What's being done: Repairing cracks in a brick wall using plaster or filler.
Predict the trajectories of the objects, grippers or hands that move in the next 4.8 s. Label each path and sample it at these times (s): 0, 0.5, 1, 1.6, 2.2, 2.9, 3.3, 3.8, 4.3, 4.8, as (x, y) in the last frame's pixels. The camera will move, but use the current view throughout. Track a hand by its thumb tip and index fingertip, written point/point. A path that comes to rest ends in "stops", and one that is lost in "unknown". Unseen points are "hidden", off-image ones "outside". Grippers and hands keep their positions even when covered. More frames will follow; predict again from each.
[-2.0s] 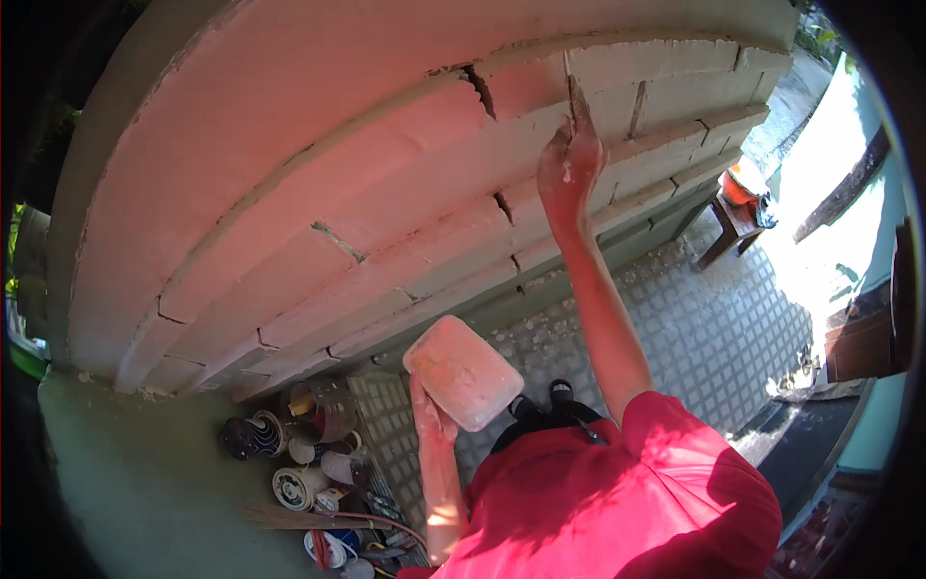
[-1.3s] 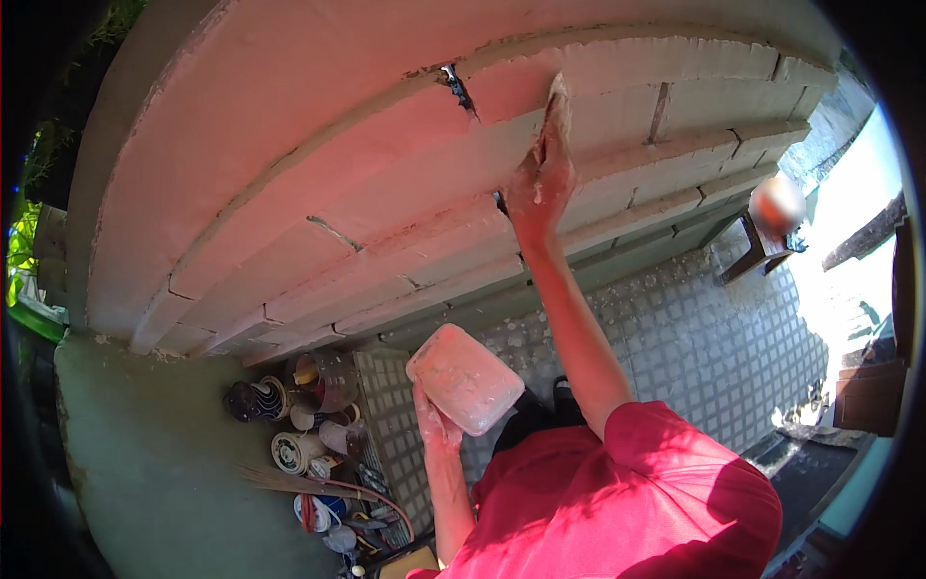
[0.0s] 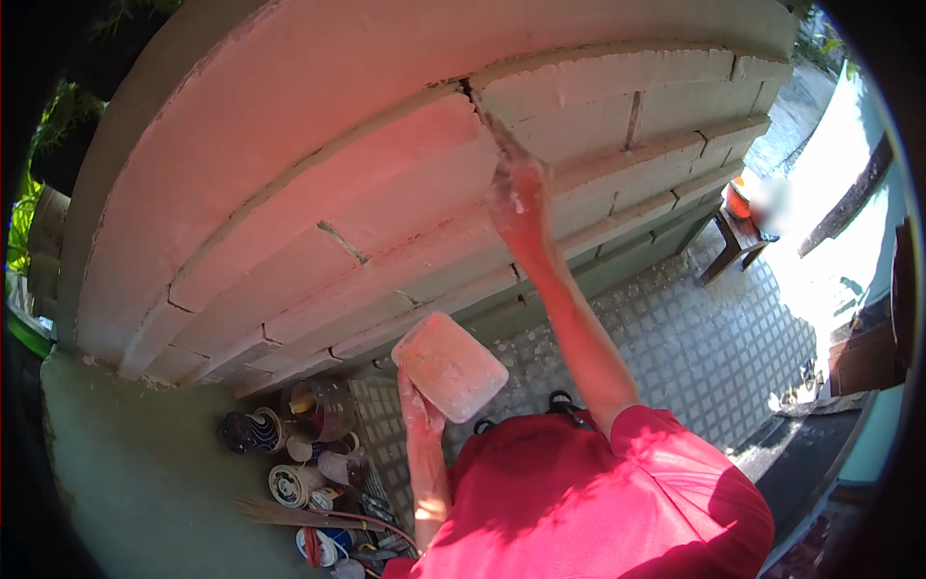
rectangular plastic tub of filler: (450, 366) (427, 354) (419, 372) (410, 384) (413, 386) (405, 377) (393, 380) (405, 374) (440, 355) (449, 343)
red plastic putty scraper: (499, 138) (452, 279) (430, 364) (409, 383) (400, 388) (391, 371) (401, 393) (450, 372) (494, 346) (505, 262)
left hand: (399, 362)/(421, 344) (373, 350)/(403, 335) (370, 359)/(406, 345) (367, 369)/(398, 356) (369, 367)/(401, 356) (359, 356)/(397, 346) (349, 347)/(388, 343) (359, 340)/(397, 337) (386, 324)/(423, 320) (395, 313)/(433, 309)
right hand: (509, 168)/(498, 117) (458, 285)/(454, 255) (421, 350)/(425, 329) (409, 376)/(409, 354) (404, 380)/(405, 361) (401, 374)/(397, 352) (431, 404)/(402, 398) (488, 383)/(456, 380) (535, 360)/(506, 355) (528, 255)/(503, 232)

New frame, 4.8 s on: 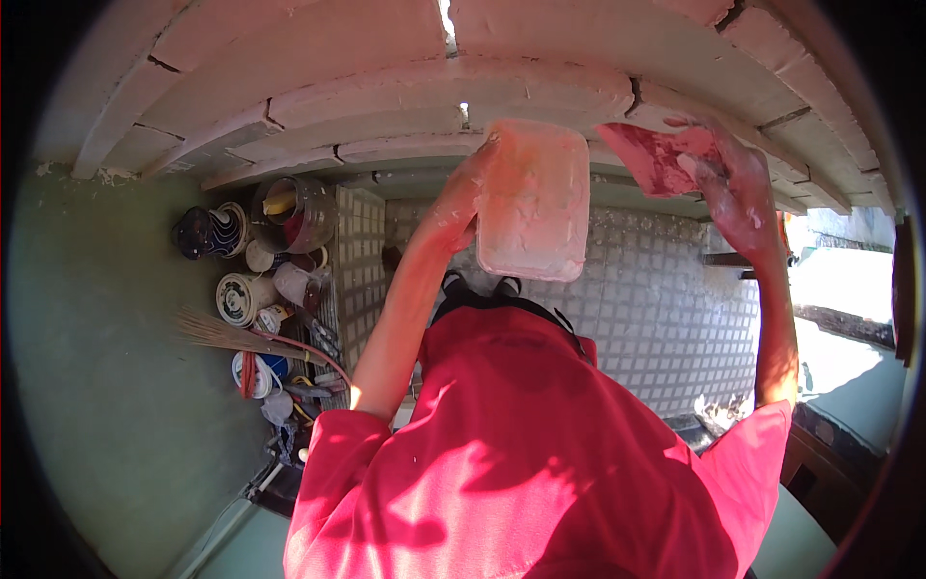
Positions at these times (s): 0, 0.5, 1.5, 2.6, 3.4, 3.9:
rectangular plastic tub of filler: (532, 200) (553, 220) (543, 193) (400, 203) (407, 200) (414, 192)
red plastic putty scraper: (663, 158) (643, 159) (652, 200) outside (655, 10) (656, 4)
left hand: (490, 135)/(523, 150) (519, 159)/(534, 172) (495, 143)/(524, 152) (349, 178)/(383, 168) (361, 175)/(390, 166) (370, 165)/(400, 157)
right hand: (694, 171)/(677, 129) (640, 141)/(617, 117) (680, 188)/(668, 166) (506, 1)/outside (643, 26)/(655, 13) (629, 34)/(653, 15)

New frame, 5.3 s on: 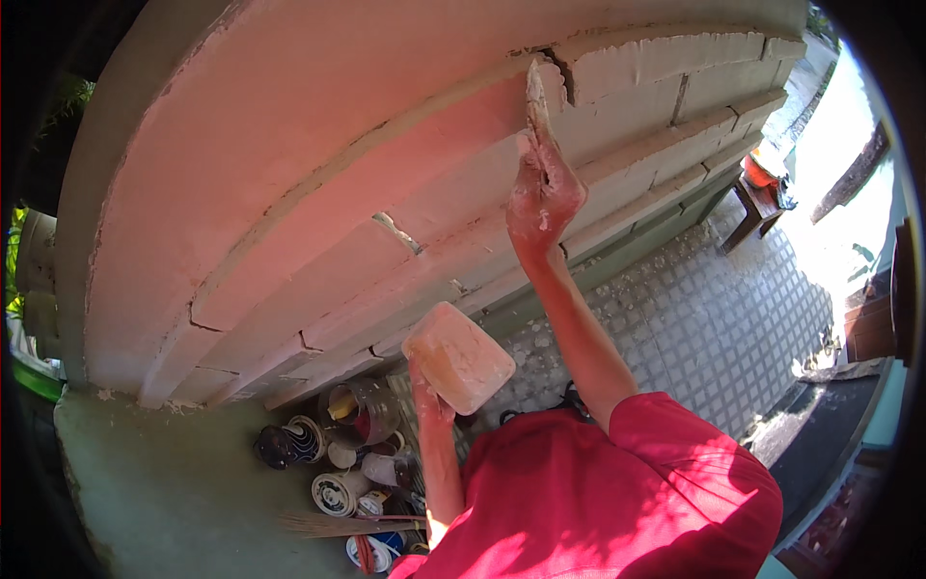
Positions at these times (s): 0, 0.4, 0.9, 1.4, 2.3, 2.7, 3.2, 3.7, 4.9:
rectangular plastic tub of filler: (459, 358) (458, 358) (460, 362) (459, 360) (456, 375) (461, 374) (448, 381) (451, 376) (441, 381)
red plastic putty scraper: (538, 104) (577, 114) (573, 113) (513, 141) (540, 89) (562, 121) (459, 161) (483, 141) (505, 144)
left hand: (412, 353)/(432, 336) (413, 354)/(432, 338) (415, 355)/(433, 340) (414, 352)/(433, 337) (411, 367)/(428, 349) (417, 362)/(438, 346) (403, 374)/(424, 355) (406, 370)/(427, 353) (396, 377)/(419, 357)
right hand: (538, 147)/(546, 114) (576, 146)/(581, 118) (570, 137)/(564, 108) (523, 158)/(524, 121) (531, 116)/(537, 96) (547, 137)/(559, 111) (475, 181)/(477, 132) (514, 171)/(514, 123) (484, 197)/(486, 153)

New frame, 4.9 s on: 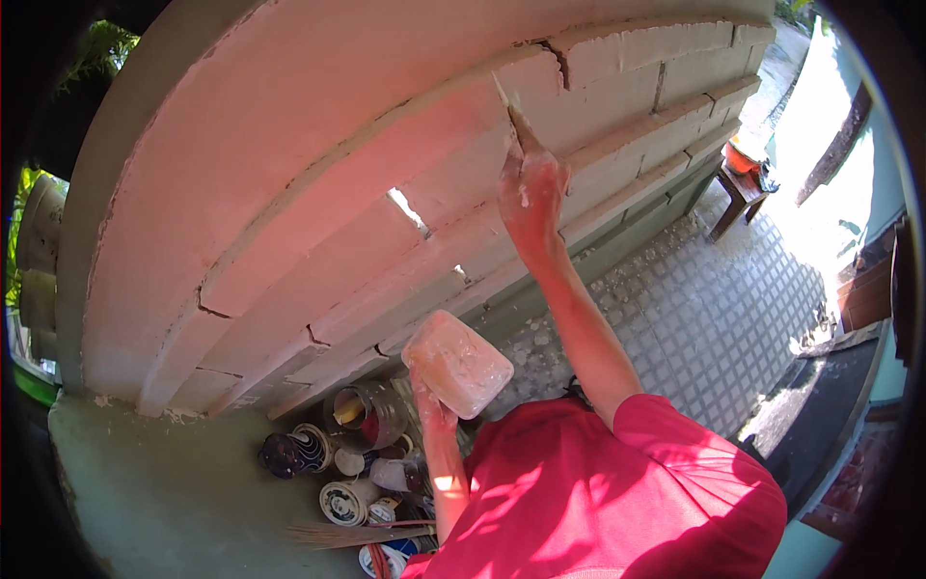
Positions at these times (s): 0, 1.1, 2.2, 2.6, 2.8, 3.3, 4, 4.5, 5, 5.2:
rectangular plastic tub of filler: (457, 363) (438, 381) (431, 380) (437, 376) (435, 375) (435, 375) (426, 381) (423, 386) (413, 400) (414, 403)
red plastic putty scraper: (517, 120) (494, 116) (516, 134) (513, 135) (496, 123) (464, 154) (494, 130) (406, 184) (341, 229) (338, 234)
left hand: (412, 360)/(432, 341) (394, 377)/(414, 360) (389, 372)/(409, 354) (394, 368)/(413, 352) (392, 368)/(413, 352) (392, 368)/(412, 352) (383, 374)/(405, 357) (379, 380)/(402, 362) (372, 397)/(392, 378) (372, 399)/(392, 382)
right hand: (500, 168)/(500, 129) (483, 146)/(492, 110) (527, 146)/(516, 114) (521, 148)/(513, 117) (495, 156)/(494, 120) (472, 179)/(475, 147) (490, 162)/(491, 125) (418, 212)/(412, 172) (351, 246)/(345, 212) (344, 241)/(337, 219)

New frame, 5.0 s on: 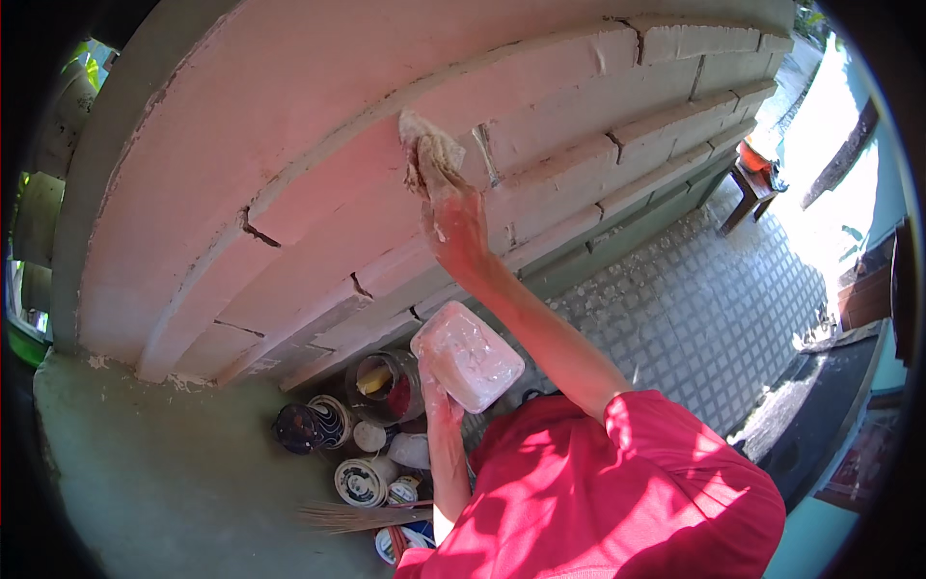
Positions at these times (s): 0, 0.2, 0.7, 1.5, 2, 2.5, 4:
rectangular plastic tub of filler: (467, 356) (468, 360) (457, 377) (473, 359) (513, 313) (558, 306) (502, 307)
red plastic putty scraper: (433, 153) (430, 157) (572, 96) (482, 132) (536, 268) (573, 285) (523, 279)
left hand: (424, 352)/(443, 334) (424, 355)/(442, 338) (415, 372)/(436, 355) (424, 354)/(446, 337) (458, 311)/(481, 294) (504, 304)/(524, 286) (438, 294)/(472, 277)
right hand: (440, 171)/(439, 136) (438, 164)/(430, 143) (563, 102)/(565, 91) (493, 157)/(487, 132) (540, 259)/(541, 253) (570, 279)/(568, 260) (538, 286)/(531, 262)

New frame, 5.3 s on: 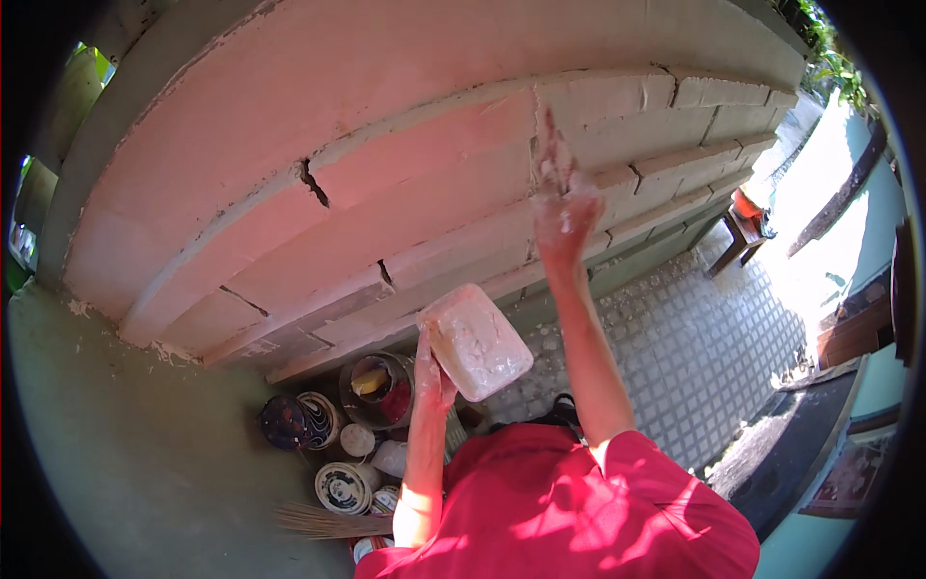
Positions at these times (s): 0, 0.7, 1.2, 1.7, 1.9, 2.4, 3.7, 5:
rectangular plastic tub of filler: (476, 342) (470, 351) (455, 357) (456, 353) (459, 352) (459, 350) (443, 362) (452, 363)
red plastic putty scraper: (551, 152) (561, 148) (512, 161) (487, 164) (582, 117) (562, 129) (555, 141) (599, 110)
left hand: (422, 326)/(447, 316) (420, 339)/(441, 326) (406, 346)/(422, 330) (404, 345)/(420, 329) (407, 345)/(422, 328) (408, 342)/(426, 326) (391, 358)/(408, 340) (400, 359)/(417, 342)
right hand: (548, 173)/(552, 152) (546, 173)/(552, 144) (521, 183)/(518, 151) (499, 185)/(493, 157) (578, 137)/(573, 114) (574, 144)/(568, 116) (544, 161)/(541, 142) (604, 108)/(608, 89)

